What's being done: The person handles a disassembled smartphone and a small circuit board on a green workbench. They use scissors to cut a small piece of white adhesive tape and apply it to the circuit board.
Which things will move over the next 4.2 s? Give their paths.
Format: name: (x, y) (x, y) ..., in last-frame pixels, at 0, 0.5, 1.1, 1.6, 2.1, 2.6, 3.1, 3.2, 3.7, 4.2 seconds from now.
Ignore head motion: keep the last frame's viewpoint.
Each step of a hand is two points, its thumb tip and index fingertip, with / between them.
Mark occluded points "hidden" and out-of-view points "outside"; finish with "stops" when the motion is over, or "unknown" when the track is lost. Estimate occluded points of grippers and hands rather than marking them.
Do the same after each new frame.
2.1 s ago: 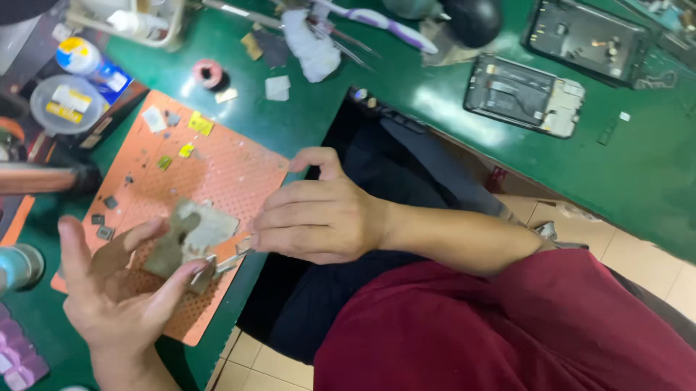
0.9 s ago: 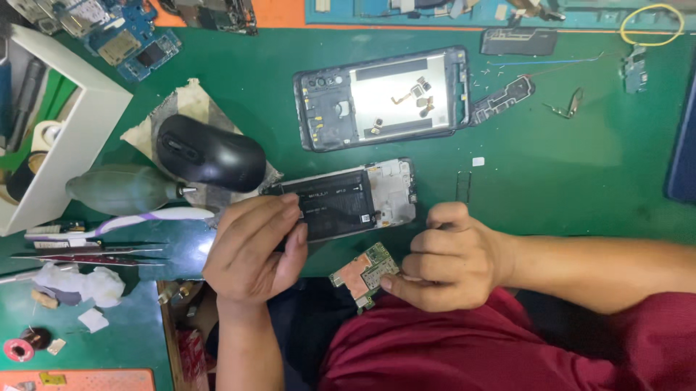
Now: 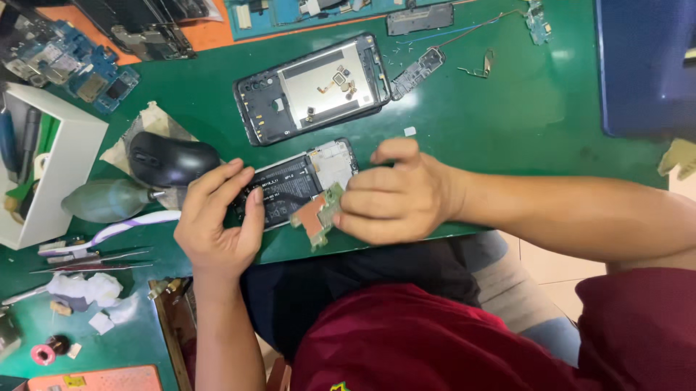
small green circuit board with copper shield: (321, 215) (323, 122) (325, 110) (386, 71) (370, 86) (379, 62) outside (409, 5) (383, 46) (380, 67)
phone display frame with black battery: (296, 185) (298, 187) (300, 186) (301, 188) (321, 189) (335, 193) (320, 192) (319, 200) (343, 187) (338, 189)
left hand: (254, 187)/(250, 173) (254, 195)/(250, 179) (265, 197)/(263, 182) (315, 228)/(283, 187) (340, 228)/(303, 179) (352, 234)/(312, 193) (350, 234)/(324, 158) (351, 238)/(321, 173) (367, 228)/(358, 150) (322, 97)/(302, 84)
right hand: (345, 215)/(344, 225) (364, 114)/(347, 112) (371, 119)/(344, 106) (411, 68)/(408, 45) (391, 80)/(385, 58) (404, 61)/(406, 28) outside (440, 9)/outside (412, 45)/(414, 11) (406, 56)/(396, 26)

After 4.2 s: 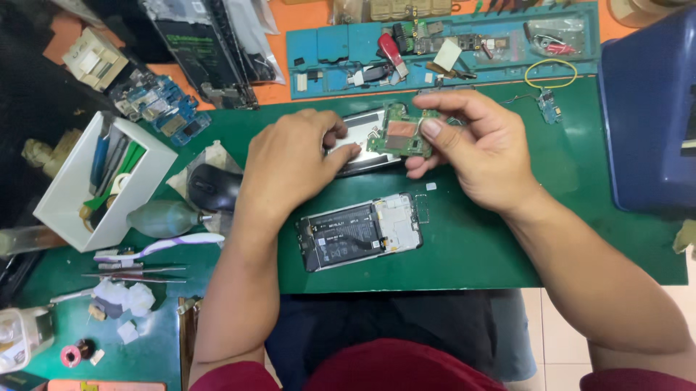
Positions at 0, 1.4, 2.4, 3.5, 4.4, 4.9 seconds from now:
small green circuit board with copper shield: (405, 133) (397, 139) (402, 143) (413, 145) (417, 153) (441, 134)
square phone camera module: hidden (345, 144) (363, 132) (388, 145) (392, 155) (411, 135)
left hand: (354, 151)/(339, 139) (339, 137)/(352, 130) (355, 130)/(347, 134) (382, 150)/(378, 149) (385, 159)/(383, 155) (334, 106)/(331, 109)
right hand: (426, 127)/(420, 103) (423, 132)/(415, 114) (427, 130)/(420, 120) (393, 167)/(399, 139) (395, 163)/(400, 150) (420, 138)/(431, 131)

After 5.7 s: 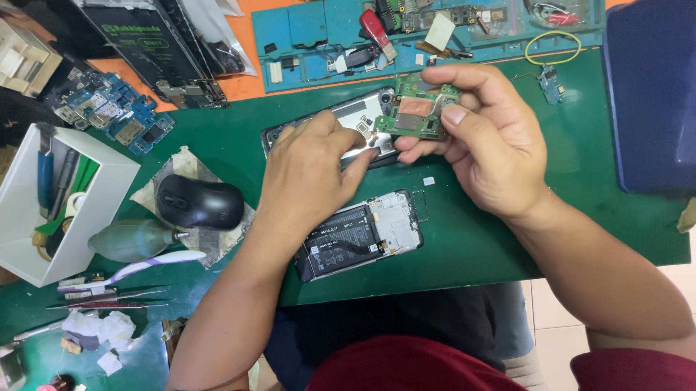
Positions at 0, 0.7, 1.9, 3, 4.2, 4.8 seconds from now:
small green circuit board with copper shield: (418, 110) (412, 120) (423, 124) (409, 153) (412, 166) (473, 111)
tiny black camera module: hidden hidden (354, 128) (374, 157) (375, 171) hidden
left hand: (370, 154)/(355, 147) (376, 152)/(360, 148) (356, 130)/(356, 128) (369, 164)/(360, 152) (380, 205)/(362, 117) (381, 223)/(367, 167)
right hand: (449, 111)/(431, 78) (441, 116)/(422, 87) (415, 136)/(427, 89) (387, 166)/(387, 144) (398, 172)/(404, 131) (447, 115)/(469, 103)

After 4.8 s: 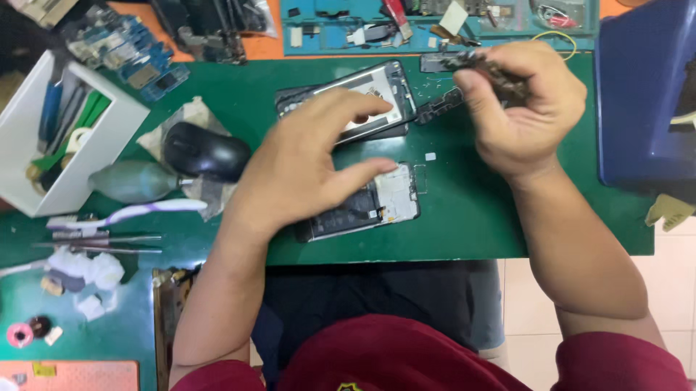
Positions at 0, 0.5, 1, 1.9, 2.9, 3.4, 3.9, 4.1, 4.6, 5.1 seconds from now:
small green circuit board with copper shield: (487, 74) (448, 185) (403, 205) (402, 206) (408, 208) stops
phone display frame with black battery: (357, 204) (363, 204) (297, 201) (297, 220) (307, 205) stops
left hand: (395, 165)/(388, 112) (370, 256)/(344, 209) (310, 255)/(286, 202) (276, 275)/(266, 265) (278, 232)/(275, 241) (264, 246)/(262, 254) (280, 242)/(279, 250) (285, 235)/(285, 242) (282, 239)/(279, 246) (288, 232)/(288, 239)
right hand: (465, 72)/(487, 63) (430, 217)/(442, 201) (389, 229)/(398, 213) (381, 242)/(380, 234) (682, 242)/(669, 236) unknown

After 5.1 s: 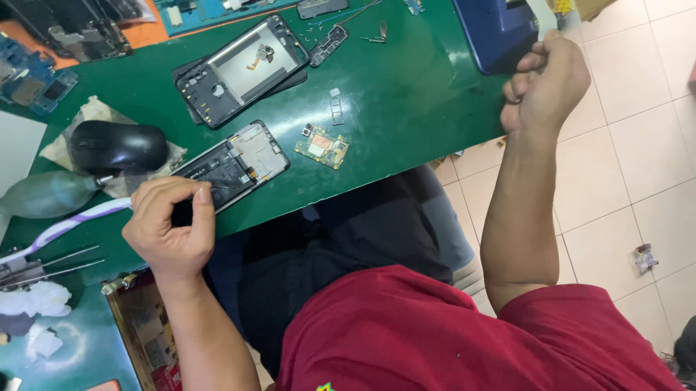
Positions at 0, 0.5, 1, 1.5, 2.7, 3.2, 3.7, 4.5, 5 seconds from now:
small piece of white adhesive tape: (548, 29) (552, 29) (556, 33) (557, 33) (547, 42) (547, 42) (547, 42) (556, 31) (563, 25)
left hand: (201, 182)/(205, 191) (204, 181)/(208, 190) (205, 179)/(209, 188) (206, 178)/(208, 188) (206, 180)/(210, 191) (207, 181)/(212, 191) (209, 179)/(213, 188) (209, 173)/(214, 181) (526, 35)/outside
right hand: (551, 43)/(537, 52) (569, 29)/(553, 49) (573, 32)/(556, 53) (574, 32)/(552, 49) (566, 72)/(566, 75) (554, 70)/(545, 47) (547, 55)/(542, 55) (577, 24)/(562, 45) (575, 25)/(559, 39)

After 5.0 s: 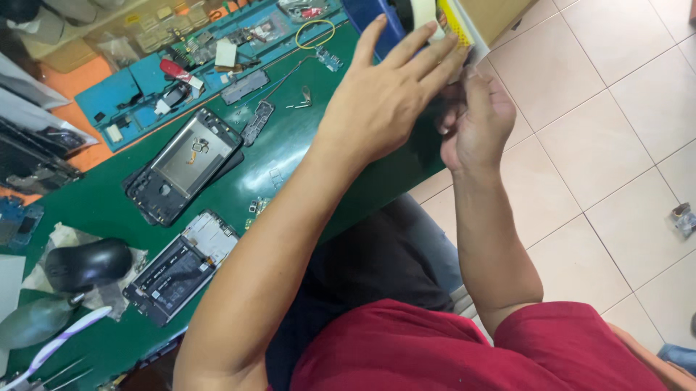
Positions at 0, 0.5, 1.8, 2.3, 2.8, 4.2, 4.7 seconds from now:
small piece of white adhesive tape: (462, 67) (461, 65) (187, 324) (183, 341) (196, 316) (194, 244) (215, 252)
black-handled scissors: hidden hidden hidden hidden (390, 44) (353, 206) (279, 284)
left hand: (418, 94)/(456, 54) (443, 73)/(464, 42) (188, 325)/(145, 301) (192, 339)/(146, 303) (202, 317)/(199, 306) (200, 252)/(190, 247) (214, 254)/(190, 206)
right hand: (472, 67)/(463, 79) (452, 76)/(455, 100) (85, 160)/(79, 150) unknown

